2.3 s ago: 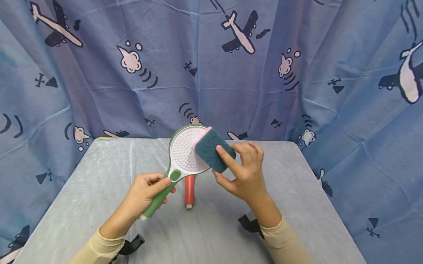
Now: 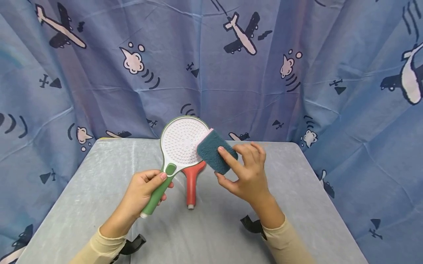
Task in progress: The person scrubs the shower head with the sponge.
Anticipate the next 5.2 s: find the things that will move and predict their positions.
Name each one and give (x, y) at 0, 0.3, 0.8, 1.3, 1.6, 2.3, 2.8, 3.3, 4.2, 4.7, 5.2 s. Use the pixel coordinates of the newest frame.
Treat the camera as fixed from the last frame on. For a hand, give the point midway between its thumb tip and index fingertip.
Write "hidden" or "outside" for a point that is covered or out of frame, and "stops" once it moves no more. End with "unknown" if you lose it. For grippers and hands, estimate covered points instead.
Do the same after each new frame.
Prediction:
green shower head: (176, 158) (176, 153) (179, 161) (182, 164) (178, 165) (173, 173) (168, 167) (168, 169) (167, 168) (165, 164) (167, 163)
pink and teal sponge: (217, 152) (200, 167) (206, 156) (212, 153) (202, 158) (195, 168) (190, 174) (184, 197) (186, 184) stops
left hand: (177, 176) (178, 174) (189, 182) (189, 187) (188, 182) (186, 180) (177, 171) (168, 164) (168, 165) (161, 160) (165, 162)
right hand: (225, 161) (214, 173) (218, 166) (223, 162) (214, 167) (207, 176) (203, 183) (197, 201) (199, 189) stops

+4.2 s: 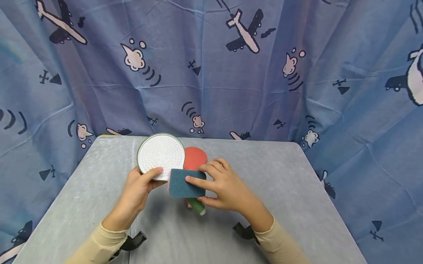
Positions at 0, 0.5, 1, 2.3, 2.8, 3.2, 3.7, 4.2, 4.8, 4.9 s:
green shower head: (167, 166) (166, 162) (168, 162) (153, 154) (140, 146) (141, 146) (156, 147) (165, 150) stops
pink and teal sponge: (187, 183) (189, 186) (188, 184) (196, 174) (203, 159) (210, 152) (227, 142) (236, 137) stops
left hand: (168, 164) (162, 159) (166, 161) (148, 151) (136, 144) (138, 147) (146, 153) (155, 155) (158, 160) (158, 161)
right hand: (200, 189) (203, 191) (201, 188) (206, 183) (214, 164) (221, 158) (237, 149) (246, 145) (247, 144) (244, 146)

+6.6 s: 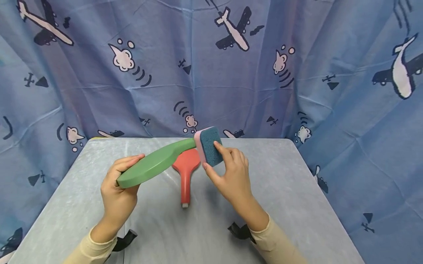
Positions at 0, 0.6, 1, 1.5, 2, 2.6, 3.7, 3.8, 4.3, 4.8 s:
green shower head: (162, 159) (164, 163) (159, 160) (155, 161) (155, 155) (157, 153) (162, 150) (160, 147) (157, 146) (164, 154)
pink and teal sponge: (209, 147) (188, 165) (216, 142) (224, 136) (224, 137) (224, 137) (229, 134) (229, 134) (224, 136) (200, 152)
left hand: (149, 163) (152, 165) (145, 164) (139, 166) (144, 162) (130, 157) (142, 157) (140, 154) (142, 153) (158, 163)
right hand: (215, 155) (201, 172) (223, 149) (236, 142) (236, 142) (236, 144) (240, 142) (240, 142) (233, 143) (209, 160)

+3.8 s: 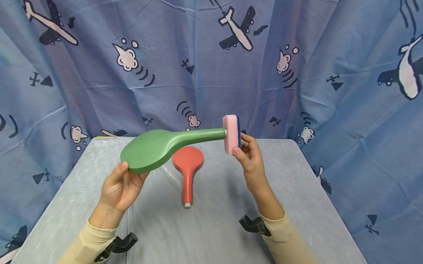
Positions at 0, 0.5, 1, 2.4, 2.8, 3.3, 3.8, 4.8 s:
green shower head: (163, 147) (161, 145) (167, 153) (169, 155) (167, 153) (169, 152) (169, 151) (169, 154)
pink and teal sponge: (232, 134) (227, 136) (203, 152) (206, 151) (206, 151) (208, 151) (215, 148) (207, 152)
left hand: (143, 153) (145, 152) (161, 162) (165, 165) (163, 163) (164, 165) (163, 164) (162, 170)
right hand: (243, 142) (237, 143) (213, 159) (213, 158) (215, 157) (215, 158) (220, 153) (214, 159)

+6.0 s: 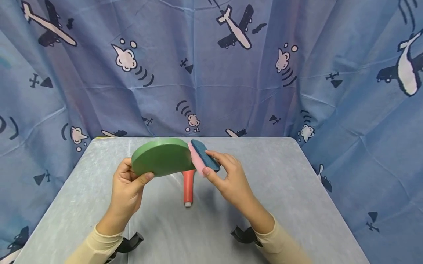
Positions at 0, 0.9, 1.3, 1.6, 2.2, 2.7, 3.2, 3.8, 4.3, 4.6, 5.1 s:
green shower head: (169, 156) (148, 146) (139, 144) (134, 143) (147, 159) (142, 162) (142, 169) (142, 173) stops
pink and teal sponge: (204, 158) (207, 153) (200, 157) (197, 157) (206, 150) (208, 150) (207, 150) (205, 152) (207, 151) stops
left hand: (157, 168) (131, 146) (132, 145) (126, 145) (142, 151) (139, 150) (143, 157) (143, 160) (145, 161) (143, 162) (139, 163)
right hand: (212, 161) (218, 153) (213, 158) (211, 160) (218, 154) stops

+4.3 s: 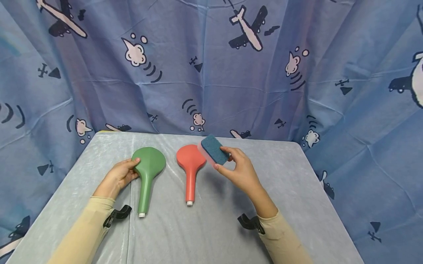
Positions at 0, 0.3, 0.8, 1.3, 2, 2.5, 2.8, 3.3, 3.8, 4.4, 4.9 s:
red shower head: (191, 166) (191, 166) (191, 166) (191, 166) (191, 166) (191, 166) (191, 166) (190, 163) (191, 160) (191, 154) (188, 156)
left hand: (149, 158) (147, 158) (143, 160) (146, 156) (190, 173) (199, 177) (199, 178) (192, 175) (191, 171) (186, 168) (184, 171)

